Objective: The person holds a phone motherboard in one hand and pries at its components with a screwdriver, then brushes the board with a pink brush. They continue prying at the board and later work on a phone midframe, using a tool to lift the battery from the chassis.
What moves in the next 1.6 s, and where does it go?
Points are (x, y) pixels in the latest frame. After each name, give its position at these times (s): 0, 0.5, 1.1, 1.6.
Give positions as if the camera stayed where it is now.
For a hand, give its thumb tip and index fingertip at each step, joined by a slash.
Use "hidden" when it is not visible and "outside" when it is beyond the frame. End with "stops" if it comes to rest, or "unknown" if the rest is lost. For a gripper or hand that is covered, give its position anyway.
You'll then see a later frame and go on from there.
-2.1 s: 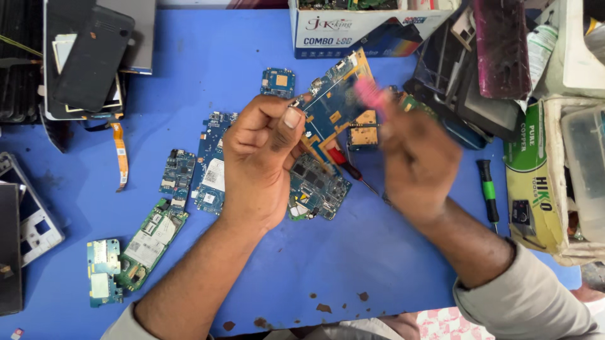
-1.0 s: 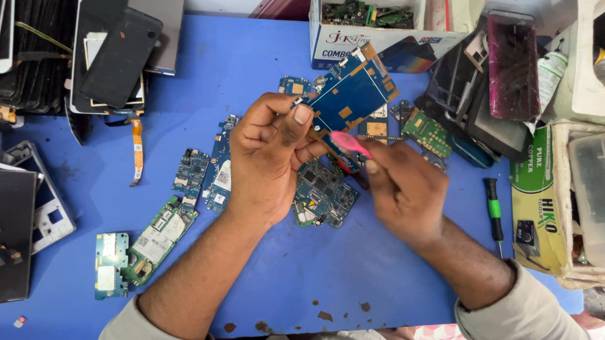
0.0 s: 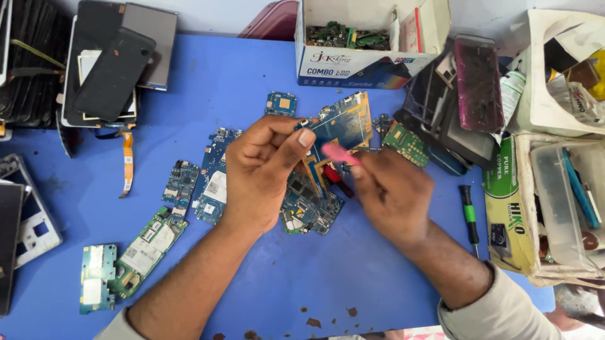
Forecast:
pink toothbrush: (354, 161) (359, 155) (365, 151) (345, 164)
right hand: (357, 163)/(360, 155) (360, 159)/(364, 156) (364, 153)/(366, 144) (347, 167)/(352, 158)

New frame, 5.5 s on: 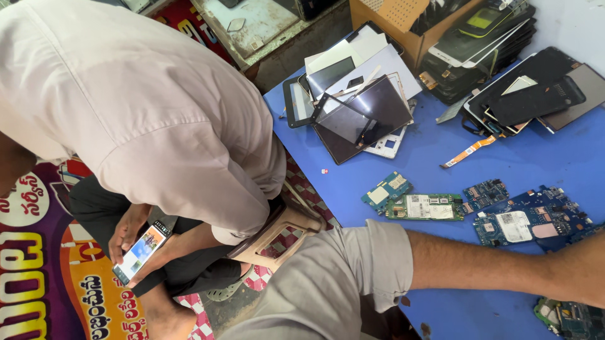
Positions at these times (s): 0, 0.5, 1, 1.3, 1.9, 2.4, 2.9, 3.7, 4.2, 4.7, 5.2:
blue phone motherboard with copper edges: hidden hidden hidden outside outside outside outside outside outside outside (581, 255)
right hand: (576, 246)/(574, 247) (571, 245)/(571, 246) (586, 253)/(584, 256) outside outside outside outside outside outside outside outside

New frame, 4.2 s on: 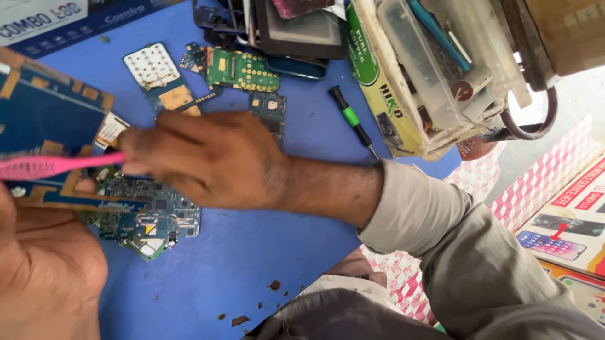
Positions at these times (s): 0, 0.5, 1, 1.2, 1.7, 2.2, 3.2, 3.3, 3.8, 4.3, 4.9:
blue phone motherboard with copper edges: (43, 123) (60, 133) (79, 149) (79, 215) (52, 145) (38, 155) (10, 146) (15, 145) (25, 118) (26, 113) (28, 100)
pink toothbrush: (95, 161) (105, 127) (102, 166) (110, 123) (98, 152) (104, 120) (108, 120) (108, 155) (154, 105) (159, 96) (160, 102)
left hand: (14, 201)/(29, 174) (28, 197)/(46, 173) (33, 196)/(55, 174) (28, 201)/(52, 178) (12, 204)/(40, 176) outside/(27, 175) outside outside outside outside outside
right hand: (145, 163)/(129, 134) (150, 164)/(129, 134) (152, 163)/(123, 140) (152, 147)/(131, 127) (147, 158)/(122, 136) (154, 138)/(124, 117) (141, 146)/(137, 118) (141, 156)/(136, 126) (164, 118)/(166, 108) (164, 115)/(165, 103) (167, 111)/(167, 101)

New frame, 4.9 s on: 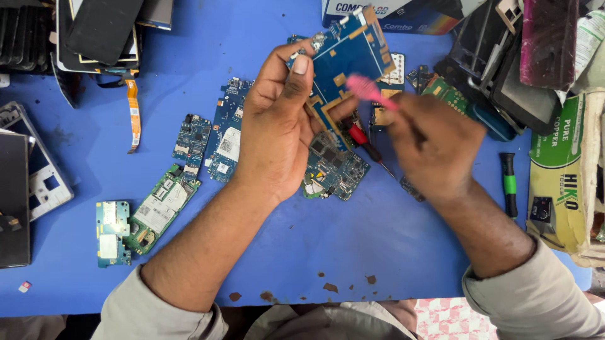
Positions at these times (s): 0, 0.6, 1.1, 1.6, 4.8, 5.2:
blue phone motherboard with copper edges: (346, 64) (358, 65) (336, 66) (337, 61) (329, 18) (342, 51)
pink toothbrush: (388, 103) (372, 118) (437, 81) (416, 90) hidden (399, 49)
left hand: (299, 57)/(322, 50) (318, 65)/(334, 53) (285, 57)/(310, 46) (287, 57)/(309, 42) (304, 21)/(311, 11) (307, 31)/(323, 32)
right hand: (387, 111)/(393, 105) (378, 121)/(382, 115) (417, 93)/(421, 92) (407, 105)/(407, 97) unknown

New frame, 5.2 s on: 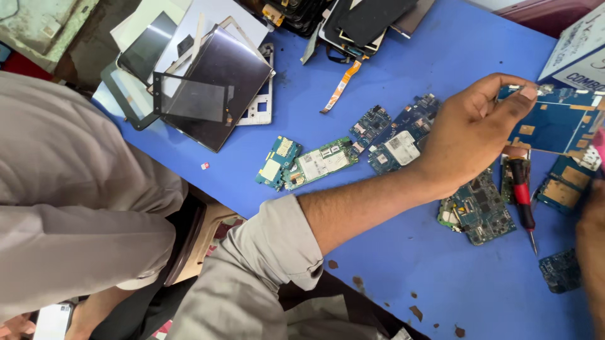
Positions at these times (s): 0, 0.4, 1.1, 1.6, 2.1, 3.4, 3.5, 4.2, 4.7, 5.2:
blue phone motherboard with copper edges: (553, 123) (551, 128) (526, 128) (528, 132) (540, 132) (539, 143) (541, 144) (542, 146) (542, 148) (538, 149)
pink toothbrush: (600, 146) (593, 182) outside stops
left hand: (529, 93)/(539, 99) (530, 103)/(541, 103) (515, 97)/(528, 97) (519, 103)/(528, 106) (529, 105)/(538, 107) (530, 113)/(537, 117) stops
right hand: (599, 182)/(594, 180) (590, 192)/outside (540, 198)/(553, 198) (545, 211)/(542, 209) (560, 210)/(547, 203) (534, 226)/(554, 202) (535, 227)/(556, 201) (531, 230)/(557, 200) (532, 235)/(555, 199) (529, 243)/(562, 206)

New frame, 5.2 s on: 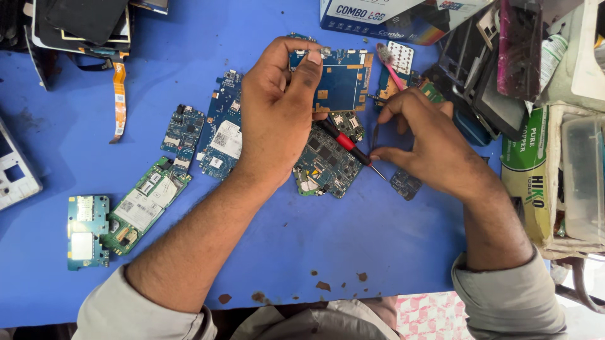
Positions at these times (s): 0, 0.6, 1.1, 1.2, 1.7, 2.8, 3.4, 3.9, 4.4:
blue phone motherboard with copper edges: (337, 83) (341, 83) (359, 95) (363, 96) (375, 94) (392, 102) (394, 99) (388, 90) (384, 86)
small thin metal blade: (374, 138) (380, 124) (396, 108) (395, 108) (367, 114) (378, 118) (367, 121) (373, 116) (365, 126)
left hand: (316, 55)/(326, 56) (318, 56)/(328, 58) (340, 77)/(345, 70) (342, 79)/(348, 71) (354, 93)/(363, 76) (362, 115)/(385, 82) (357, 121)/(385, 73) (353, 115)/(377, 63) (350, 105)/(366, 63)
right hand: (375, 162)/(382, 121) (381, 138)/(392, 111) (405, 109)/(408, 103) (402, 110)/(406, 104) (386, 120)/(390, 112) (389, 118)/(397, 109) (376, 132)/(386, 118) (373, 132)/(382, 117) (371, 131)/(381, 134)

